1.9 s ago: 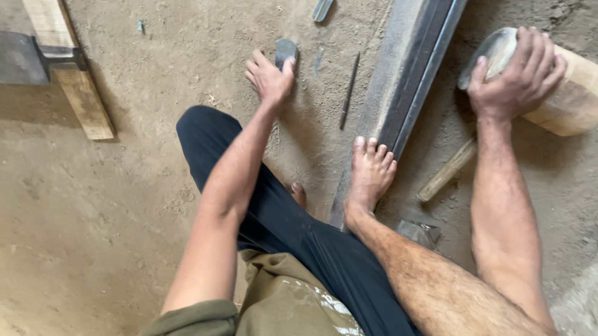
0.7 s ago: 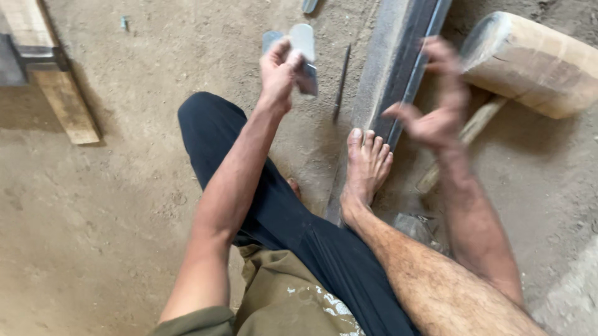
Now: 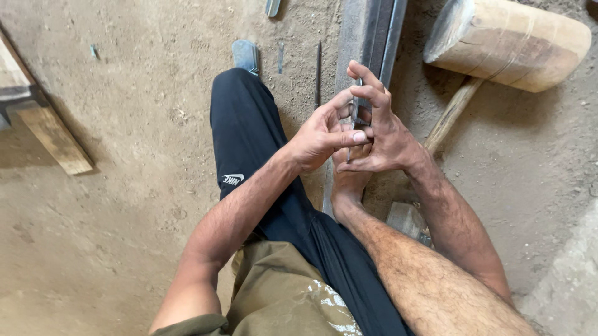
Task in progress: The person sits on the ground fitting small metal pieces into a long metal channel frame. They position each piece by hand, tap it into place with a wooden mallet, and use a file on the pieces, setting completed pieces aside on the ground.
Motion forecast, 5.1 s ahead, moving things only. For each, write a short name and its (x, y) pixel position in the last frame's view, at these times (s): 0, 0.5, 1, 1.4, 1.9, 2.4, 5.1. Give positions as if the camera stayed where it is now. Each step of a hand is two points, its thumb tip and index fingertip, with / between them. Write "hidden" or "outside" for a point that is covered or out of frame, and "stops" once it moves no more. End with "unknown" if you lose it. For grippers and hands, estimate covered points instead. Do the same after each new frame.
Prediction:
notched sheet-metal hinge piece: (357, 117) (382, 121) outside outside outside outside hidden
long dark steel bar: (374, 56) (374, 56) (374, 56) (374, 56) (379, 85) (377, 84) (361, 105)
left hand: (360, 136)/(367, 90) (358, 130)/(372, 101) outside outside outside outside unknown
right hand: (340, 174)/(354, 91) (351, 174)/(402, 95) (454, 102)/(487, 82) outside outside outside outside

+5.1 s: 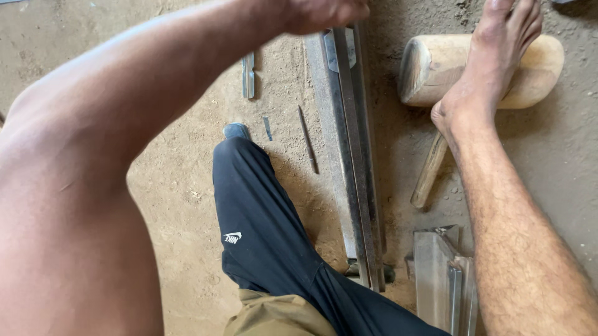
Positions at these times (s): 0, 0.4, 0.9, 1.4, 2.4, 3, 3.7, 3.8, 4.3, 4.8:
wooden mallet: (458, 73) (458, 73) (458, 73) (458, 73) (458, 73) (458, 73) (518, 45) outside outside outside
notched sheet-metal hinge piece: hidden (343, 68) (342, 66) (335, 23) stops
long dark steel bar: (356, 145) (357, 152) (353, 158) (349, 149) (284, 173) stops
right hand: (493, 10)/outside (494, 6)/outside (495, 8)/outside outside (396, 159)/(374, 127) (390, 170)/(411, 149) (436, 87)/(436, 95) (494, 90)/(545, 58) (358, 60)/(369, 56) outside

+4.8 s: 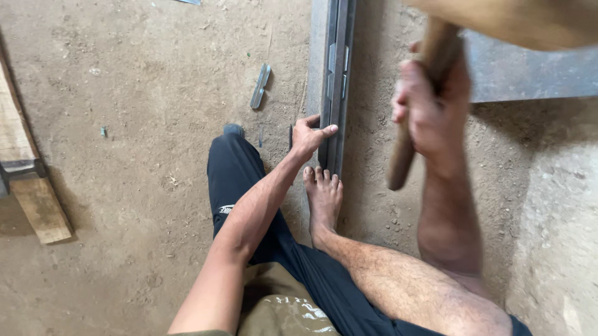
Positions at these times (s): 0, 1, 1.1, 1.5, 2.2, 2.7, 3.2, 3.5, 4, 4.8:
wooden mallet: (486, 19) (351, 68) (348, 87) (474, 54) (304, 105) (288, 81) (280, 80) (288, 80) (272, 85) (269, 87)
left hand: (338, 127)/(330, 115) (327, 142)/(312, 120) (323, 144)/(311, 125) (338, 151)/(332, 142) (335, 151)/(336, 133) (326, 127)/(319, 117) (322, 129)/(314, 119) (324, 127)/(318, 122) (320, 135)/(314, 130) (324, 134)/(320, 137)
right hand: (405, 65)/(411, 49) (340, 135)/(350, 129) (342, 146)/(350, 136) (414, 120)/(423, 102) (323, 180)/(326, 160) (315, 171)/(316, 142) (314, 171)/(314, 136) (314, 170)/(316, 135) (315, 176)/(312, 142) (315, 176)/(310, 147)

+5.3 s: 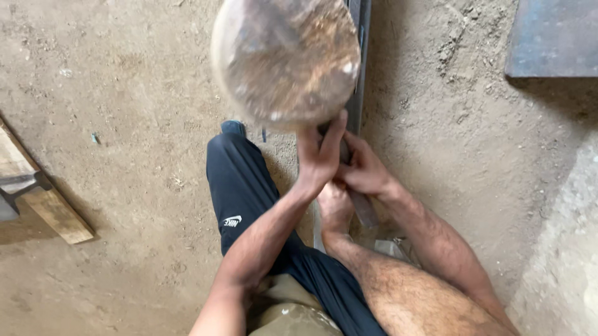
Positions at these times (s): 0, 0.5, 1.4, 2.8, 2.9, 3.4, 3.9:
wooden mallet: (288, 63) (444, 95) (590, 18) outside (393, 3) (400, 3) (437, 84)
left hand: (342, 117)/(334, 104) (414, 162)/(401, 138) (515, 140)/(510, 62) (359, 114)/(335, 100) (357, 110)/(331, 97) (312, 126)/(300, 130) (306, 135)/(299, 129)
right hand: (328, 170)/(321, 132) (389, 181)/(394, 164) (444, 110)/(455, 99) (371, 124)/(380, 114) (366, 130)/(374, 119) (371, 121)/(381, 108) (341, 164)/(348, 156)

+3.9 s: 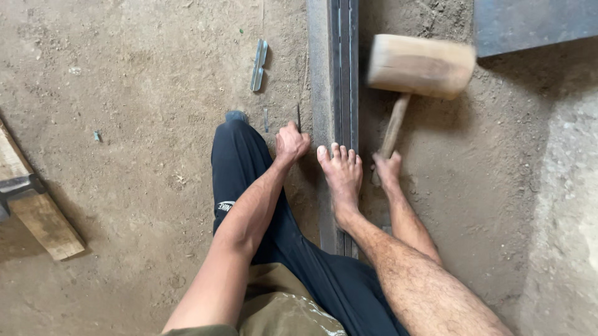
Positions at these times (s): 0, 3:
wooden mallet: (419, 70) (406, 75)
thin pointed metal file: (299, 129) (347, 107)
long dark steel bar: (345, 107) (369, 132)
left hand: (304, 129)/(297, 126) (353, 123)/(358, 135)
right hand: (341, 150)/(347, 142) (432, 29)/(463, 15)

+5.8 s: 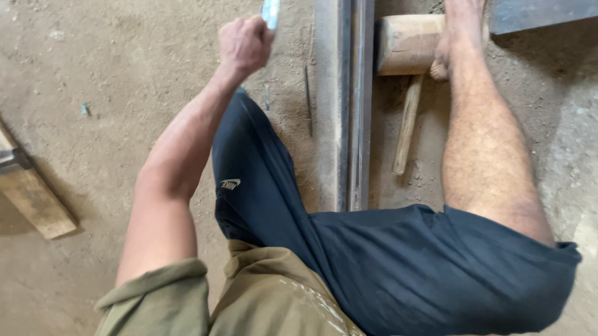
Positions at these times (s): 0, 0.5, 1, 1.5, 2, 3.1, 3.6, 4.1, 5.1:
notched sheet-metal hinge piece: (271, 11) (230, 35) stops
notched sheet-metal hinge piece: hidden hidden (233, 103) (233, 105) (255, 102) (366, 153) (354, 116) (331, 44) (350, 10)
long dark steel bar: (364, 106) (348, 104) (348, 104) (348, 104) (348, 104) (348, 104) (348, 104) (348, 104) (357, 87)
left hand: (277, 12)/(268, 28) (235, 43)/(226, 51) (214, 40)/(208, 48) (237, 89)/(214, 89) (250, 85)/(242, 81) (352, 160)/(361, 134) (339, 125)/(339, 91) (329, 48)/(328, 13) (336, 20)/outside

